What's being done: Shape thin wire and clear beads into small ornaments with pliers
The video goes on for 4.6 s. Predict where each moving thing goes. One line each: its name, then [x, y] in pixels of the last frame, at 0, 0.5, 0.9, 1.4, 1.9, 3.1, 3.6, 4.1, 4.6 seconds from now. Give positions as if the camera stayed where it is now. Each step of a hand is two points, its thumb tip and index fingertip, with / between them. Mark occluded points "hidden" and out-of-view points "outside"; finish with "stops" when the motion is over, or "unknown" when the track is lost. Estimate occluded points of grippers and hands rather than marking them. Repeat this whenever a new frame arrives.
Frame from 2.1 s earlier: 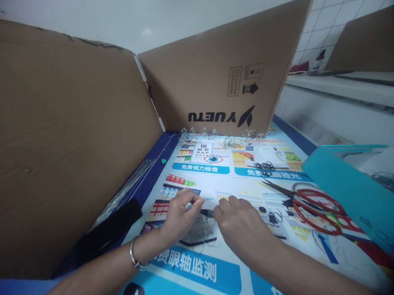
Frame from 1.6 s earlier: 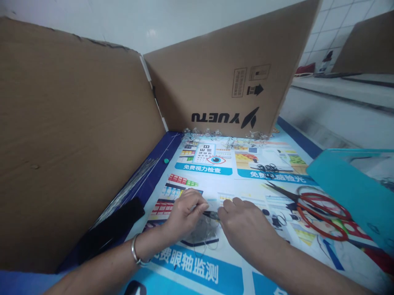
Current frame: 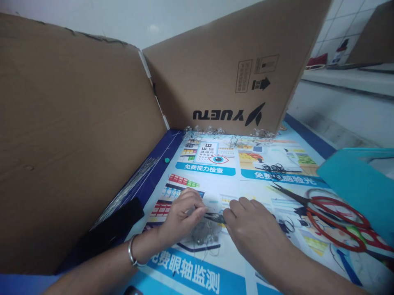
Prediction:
yellow-handled needle-nose pliers: [220, 218] [236, 238] [234, 241] [234, 243] [228, 250] [222, 293] [223, 284] [223, 278] [218, 271]
wire ornament with clear beads: [204, 231] [198, 230] [198, 232] [201, 227] [204, 231] [201, 238] [200, 242] [199, 246] [197, 254]
left hand: [206, 207]/[205, 215] [202, 204]/[200, 212] [200, 212]/[201, 218] [200, 224]/[203, 228] [204, 220]/[209, 225] [202, 226]/[208, 232] [202, 229]/[206, 233] [202, 234]/[203, 239] [202, 236]/[198, 240]
right hand: [234, 218]/[232, 223] [241, 239]/[240, 241] [242, 246]/[242, 247] [238, 247]/[239, 247] [234, 251]/[233, 251] [227, 294]/[208, 263] [229, 289]/[213, 263] [230, 282]/[214, 263] [226, 273]/[222, 271]

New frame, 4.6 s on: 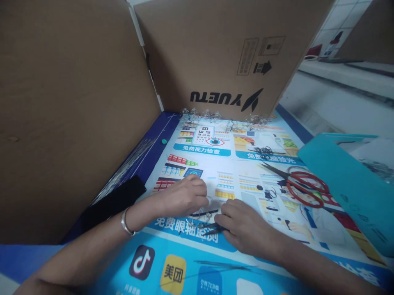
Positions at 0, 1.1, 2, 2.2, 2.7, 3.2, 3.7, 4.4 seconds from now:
yellow-handled needle-nose pliers: [217, 228] [222, 233] [222, 234] [222, 234] [223, 229] [226, 199] [221, 195] [221, 198]
wire ornament with clear beads: [202, 216] [204, 218] [205, 220] [203, 223] [204, 219] [201, 205] [203, 201] [204, 206]
left hand: [205, 203]/[202, 206] [202, 204]/[201, 207] [208, 205]/[205, 207] [208, 209]/[204, 211] [205, 198]/[209, 202] [201, 189]/[203, 191] [199, 189]/[203, 191] [200, 196]/[205, 199]
right hand: [224, 229]/[220, 228] [225, 222]/[229, 227] [226, 225]/[228, 227] [226, 225]/[228, 226] [227, 220]/[229, 221] [232, 198]/[223, 192] [225, 195]/[222, 194] [225, 199]/[223, 198]

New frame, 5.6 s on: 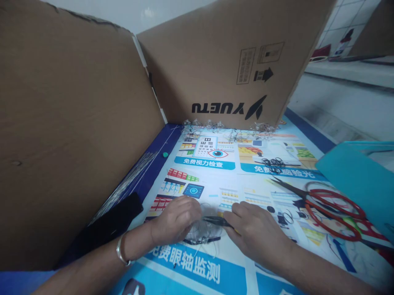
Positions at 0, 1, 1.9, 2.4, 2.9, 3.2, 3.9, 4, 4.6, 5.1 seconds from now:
yellow-handled needle-nose pliers: [223, 222] [225, 222] [226, 220] [227, 216] [224, 220] [222, 224] [225, 220] [228, 216] [227, 211] [225, 207]
wire ornament with clear beads: [201, 229] [205, 228] [206, 226] [200, 226] [198, 228] [199, 231] [198, 230] [198, 227] [196, 227] [193, 228]
left hand: [195, 218]/[202, 221] [195, 221]/[202, 225] [197, 224]/[204, 227] [196, 209]/[200, 211] [196, 210]/[201, 214] [199, 211]/[201, 216] [199, 208]/[200, 213] [198, 206]/[199, 210] [200, 204]/[202, 207] [195, 197]/[200, 200]
right hand: [228, 224]/[226, 223] [229, 225]/[228, 225] [230, 222]/[231, 225] [228, 217]/[230, 220] [227, 222]/[223, 218] [225, 225]/[221, 220] [226, 221]/[221, 216] [228, 218]/[224, 212] [228, 218]/[226, 208] [231, 212]/[223, 207]

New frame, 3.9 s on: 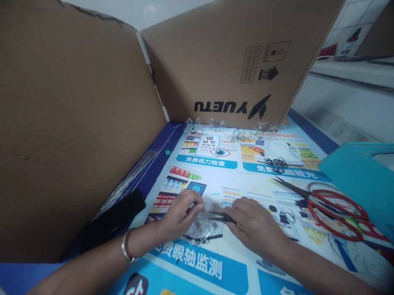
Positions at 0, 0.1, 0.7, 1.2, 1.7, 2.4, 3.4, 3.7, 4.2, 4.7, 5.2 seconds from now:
yellow-handled needle-nose pliers: [228, 218] [231, 214] [229, 209] [228, 206] [229, 211] stops
left hand: [201, 206]/[203, 211] [201, 204]/[202, 207] [203, 202]/[205, 205] [198, 195]/[202, 198] [183, 241]/[188, 239] [176, 225]/[183, 223] [184, 213]/[194, 214] [179, 217]/[191, 222] [193, 229]/[197, 224] [194, 221]/[193, 223] [189, 219]/[191, 222]
right hand: [228, 220]/[223, 214] [230, 217]/[226, 210] [229, 216]/[227, 206] [233, 210]/[225, 206] [218, 244]/[210, 238] [224, 236]/[219, 232] [224, 219]/[215, 215] [224, 233]/[217, 230] [217, 255]/[213, 245] [218, 248]/[211, 247] [219, 247]/[213, 248]

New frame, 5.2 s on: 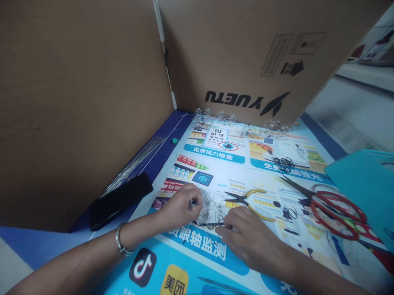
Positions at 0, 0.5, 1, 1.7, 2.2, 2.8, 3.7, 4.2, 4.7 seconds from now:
wire ornament with clear beads: [211, 211] [210, 210] [209, 212] [209, 210] [210, 211] [209, 211] [207, 208] [206, 209] [205, 218]
left hand: [197, 205]/[200, 208] [191, 209]/[198, 209] [197, 209]/[207, 211] [197, 209]/[208, 213] [196, 210]/[204, 211] [193, 216]/[203, 217] [198, 212]/[205, 220] [190, 212]/[196, 223] [191, 231]/[196, 246]
right hand: [226, 233]/[219, 234] [223, 234]/[220, 234] [221, 227]/[219, 229] [223, 227]/[217, 233] [225, 250]/[216, 239] [211, 233]/[219, 232] [209, 228]/[210, 232] [214, 232]/[215, 240] [216, 241]/[209, 241]

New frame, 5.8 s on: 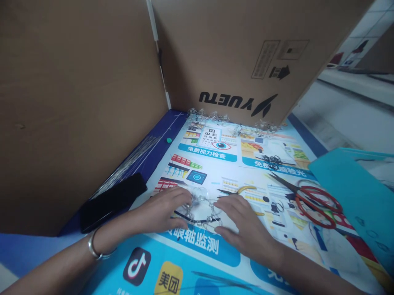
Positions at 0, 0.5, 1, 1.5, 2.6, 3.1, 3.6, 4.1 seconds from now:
wire ornament with clear beads: [201, 210] [202, 208] [202, 208] [203, 206] [200, 213] [202, 218] [203, 220] [205, 221]
left hand: [186, 227]/[194, 205] [185, 222]/[198, 196] [184, 216]/[190, 215] [184, 214]/[188, 213] [176, 218]/[189, 214] [188, 223]/[190, 219] [187, 227]/[198, 210] [187, 226]/[196, 210]
right hand: [218, 226]/[214, 205] [224, 219]/[219, 201] [222, 208]/[204, 192] [222, 206]/[211, 189] [217, 223]/[210, 203] [220, 229]/[212, 209] [218, 234]/[214, 211] [220, 235]/[219, 213]

